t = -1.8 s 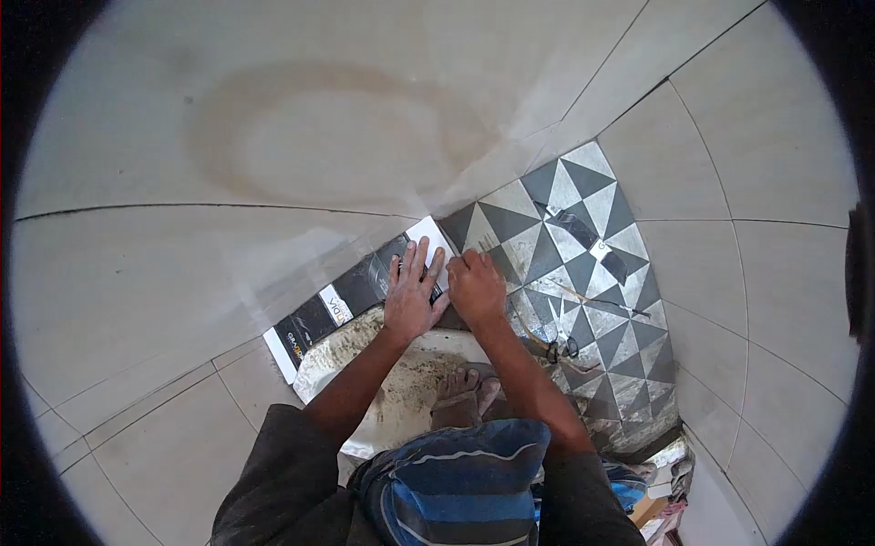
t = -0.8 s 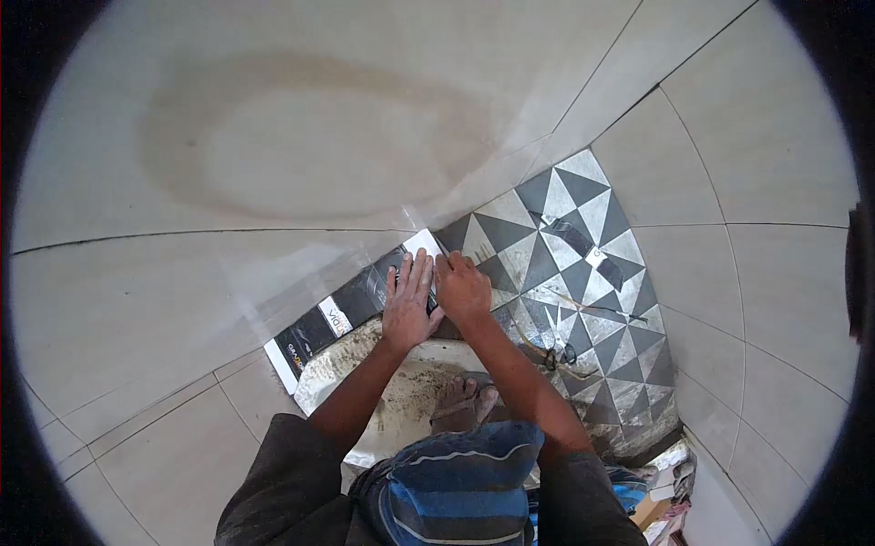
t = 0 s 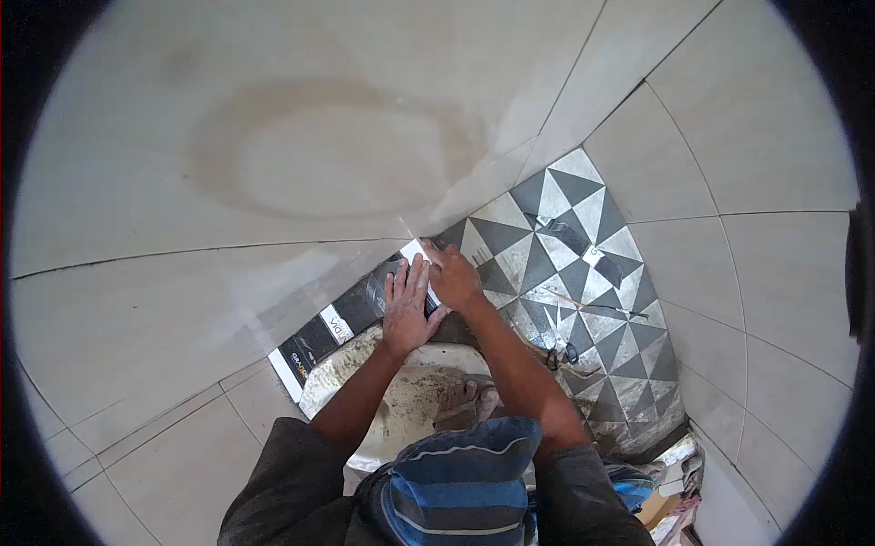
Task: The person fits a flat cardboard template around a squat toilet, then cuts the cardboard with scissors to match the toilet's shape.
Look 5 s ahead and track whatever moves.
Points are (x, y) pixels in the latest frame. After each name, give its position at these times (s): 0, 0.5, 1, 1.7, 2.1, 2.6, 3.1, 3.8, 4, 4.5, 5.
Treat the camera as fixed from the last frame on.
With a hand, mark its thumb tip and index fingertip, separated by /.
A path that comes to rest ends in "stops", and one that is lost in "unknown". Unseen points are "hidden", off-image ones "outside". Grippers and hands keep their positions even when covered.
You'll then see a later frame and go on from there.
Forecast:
black and white printed cardboard template: (355, 310) (358, 310) (362, 312) (351, 318) (358, 319) (355, 321) (355, 322) (350, 323) stops
black-handled scissors: (561, 348) (561, 348) (561, 348) (558, 347) (562, 346) (560, 348) (552, 360) (472, 356) stops
left hand: (447, 310)/(426, 263) (446, 307)/(426, 264) (445, 333)/(438, 317) (430, 326)/(438, 326) (432, 327)/(438, 326) (439, 324)/(444, 323) (440, 328)/(443, 325) stops
right hand: (433, 269)/(429, 249) (453, 304)/(454, 287) (456, 314)/(460, 317) (557, 361)/(567, 354) (559, 360)/(573, 357) (552, 366)/(569, 358) (548, 373)/(551, 370) (469, 377)/(466, 363) (469, 375)/(467, 365) (472, 375)/(470, 371) (473, 375)/(471, 374)

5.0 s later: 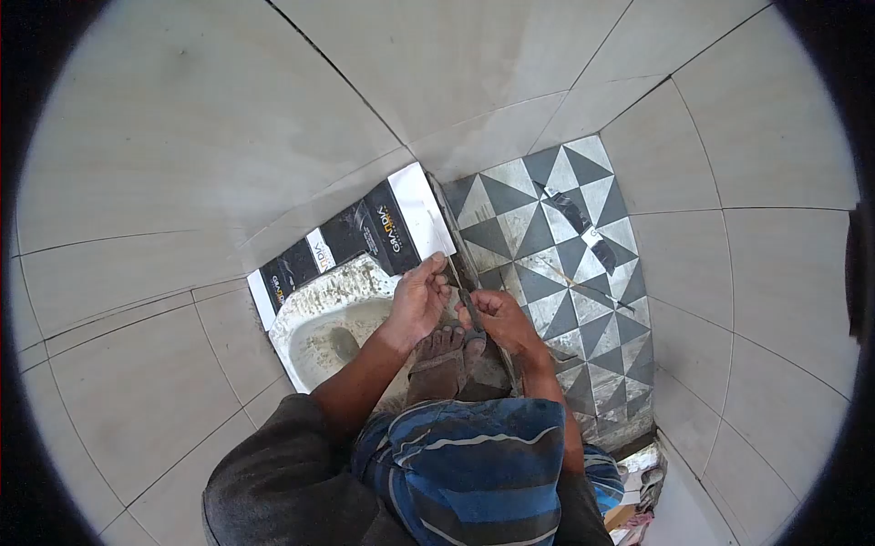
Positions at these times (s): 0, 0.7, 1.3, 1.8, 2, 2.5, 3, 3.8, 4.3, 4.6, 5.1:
black-handled scissors: (463, 293) (461, 292) (456, 290) (453, 288) (451, 285) (455, 284) (457, 282) (453, 278) (452, 276) stops
right hand: (464, 313)/(461, 313) (457, 310)/(459, 314) (457, 308)/(457, 313) (454, 306)/(455, 310) (453, 308)/(454, 310) (455, 298)/(456, 305) (457, 299)/(463, 307) (452, 290)/(460, 304) (450, 288)/(455, 301) (449, 286)/(453, 297) (453, 286)/(450, 291)

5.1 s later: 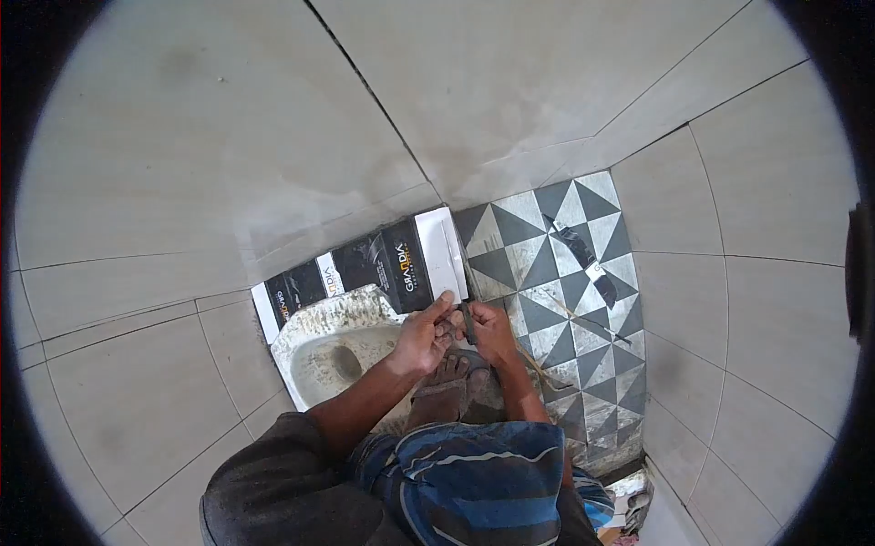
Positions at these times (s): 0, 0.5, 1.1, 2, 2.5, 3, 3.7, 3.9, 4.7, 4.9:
black and white printed cardboard template: (355, 266) (356, 266) (356, 266) (355, 265) (356, 266) (357, 266) (363, 262) (377, 277) (438, 252) (429, 248)
black-handled scissors: (462, 303) (461, 300) (460, 299) (460, 295) (459, 290) (458, 291) (460, 296) (448, 287) hidden hidden
left hand: (447, 294)/(450, 308) (445, 293)/(449, 309) (444, 294)/(448, 310) (443, 297)/(447, 303) (443, 296)/(446, 305) (439, 293)/(444, 303) (433, 296)/(441, 306) (425, 294)/(433, 308) (452, 294)/(449, 315) (450, 288)/(447, 309)
right hand: (464, 318)/(460, 322) (454, 315)/(459, 324) (455, 310)/(456, 318) (457, 309)/(459, 316) (461, 309)/(459, 311) (449, 310)/(458, 316) (450, 311)/(455, 314) (443, 308)/(454, 304) (457, 309)/(463, 303) (453, 301)/(458, 296)

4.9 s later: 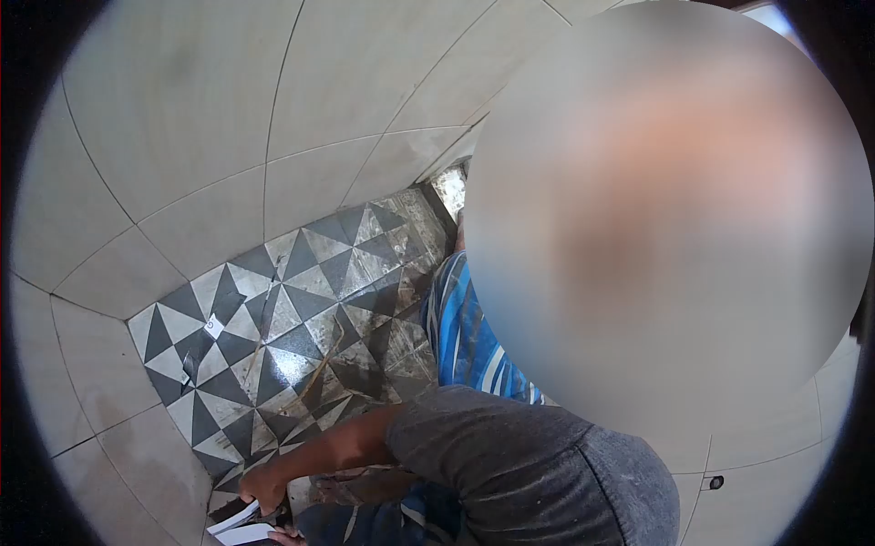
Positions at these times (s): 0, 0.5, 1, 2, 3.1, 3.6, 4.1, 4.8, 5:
black and white printed cardboard template: (243, 534) (241, 524) outside stops
left hand: (266, 507)/(284, 501) (276, 481)/(290, 477) (275, 534)/(280, 529) stops

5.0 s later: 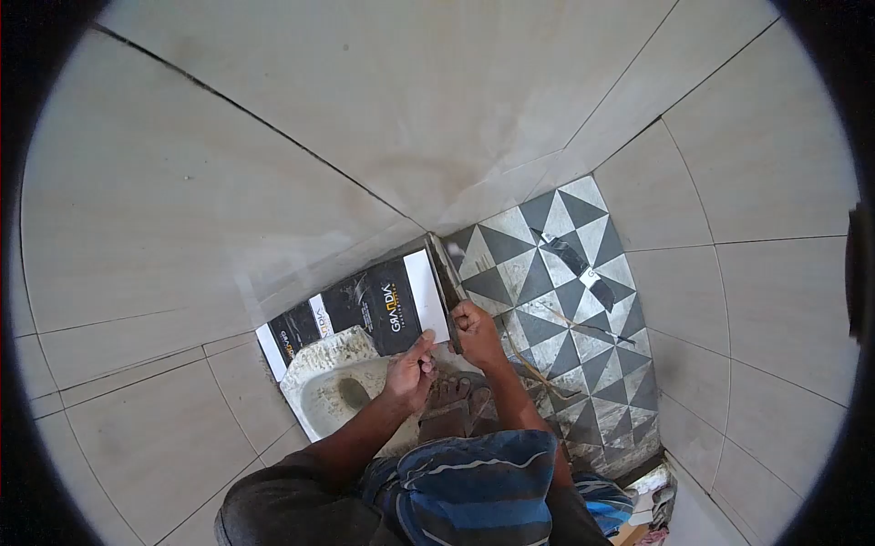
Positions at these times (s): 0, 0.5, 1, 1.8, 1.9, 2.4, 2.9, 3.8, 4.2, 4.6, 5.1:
black and white printed cardboard template: (347, 306) (348, 306) (363, 298) (363, 298) (363, 297) (359, 297) (357, 296) (353, 299) (341, 305) (345, 303) (349, 299)
black-handled scissors: (447, 313) (536, 339) (532, 361) stops
left hand: (426, 335)/(428, 346) (431, 322)/(439, 329) (425, 322)/(424, 310) (453, 327)/(457, 279) (449, 328)/(450, 276) (306, 341)/(286, 336) (298, 337)/(272, 334) (292, 325)/(263, 330) (301, 338)/(271, 347) (293, 341)/(270, 347) (282, 359)/(274, 372)
right hand: (450, 325)/(454, 321) (525, 347)/(543, 348) (522, 374)/(545, 364) (506, 325)/(514, 325) (482, 313)/(488, 308) (451, 309)/(460, 299) (448, 314)/(460, 308) (444, 322)/(459, 303) (437, 328)/(454, 302) stops

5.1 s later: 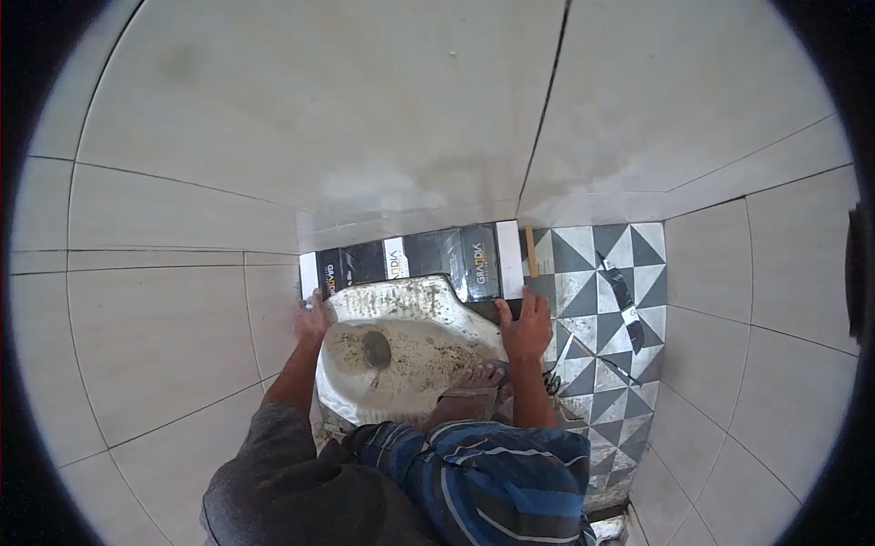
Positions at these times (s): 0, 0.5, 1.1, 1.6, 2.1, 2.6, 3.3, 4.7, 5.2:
black and white printed cardboard template: (420, 254) (421, 254) (394, 259) (395, 260) (396, 262) (395, 262) (393, 261) (401, 257) (410, 256)
left hand: (320, 292)/(302, 303) (308, 299)/(303, 303) (318, 325)/(295, 319) (323, 324)/(295, 316) (324, 323)/(298, 316) (324, 324)/(296, 315) (323, 323)/(294, 315) (320, 319)/(297, 315) (322, 317)/(303, 313)

